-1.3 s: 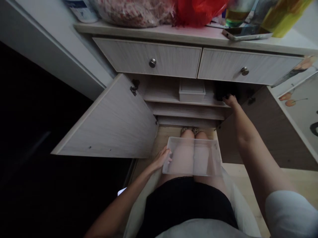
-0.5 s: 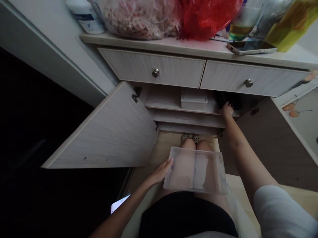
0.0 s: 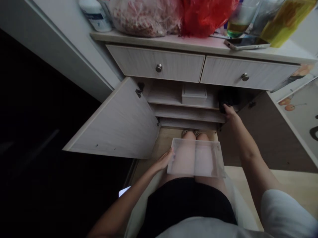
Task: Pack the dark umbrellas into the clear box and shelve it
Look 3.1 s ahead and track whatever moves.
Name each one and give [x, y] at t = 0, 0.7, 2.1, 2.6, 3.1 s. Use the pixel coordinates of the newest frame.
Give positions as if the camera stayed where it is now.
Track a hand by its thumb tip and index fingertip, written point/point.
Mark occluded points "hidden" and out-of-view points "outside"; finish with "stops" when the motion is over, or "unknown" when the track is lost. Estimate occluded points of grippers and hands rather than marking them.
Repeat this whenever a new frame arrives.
dark pink-and-white plaid umbrella: [222, 103] [196, 153] [197, 148] stops
right hand: [221, 106]/[224, 104] [216, 156]/[206, 148] [225, 103]/[230, 100] [223, 108]/[231, 102] unknown

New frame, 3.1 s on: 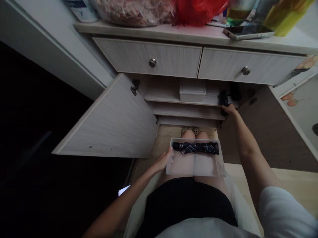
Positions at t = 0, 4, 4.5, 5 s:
navy blue folded umbrella: [236, 92] [212, 146] [194, 169] [195, 168]

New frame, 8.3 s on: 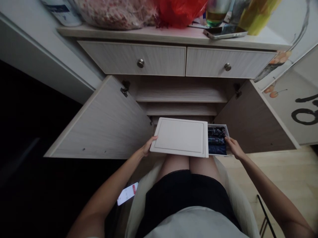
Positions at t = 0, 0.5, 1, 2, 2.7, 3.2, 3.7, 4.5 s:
white box casing: [180, 137] [188, 139] [188, 139] [185, 102] [179, 89] [179, 88] [179, 87] [180, 85]
left hand: [159, 136]/[165, 139] [168, 139]/[173, 144] [169, 138]/[174, 140] [165, 110]/[164, 107] [163, 95]/[163, 95] [172, 107]/[171, 97] [173, 98]/[172, 88] [173, 90]/[173, 81]
right hand: [224, 137]/[222, 140] [214, 134]/[209, 139] [212, 136]/[206, 137] [207, 110]/[205, 105] [198, 93]/[197, 93] [191, 106]/[188, 98] [189, 98]/[189, 89] [189, 90]/[189, 82]

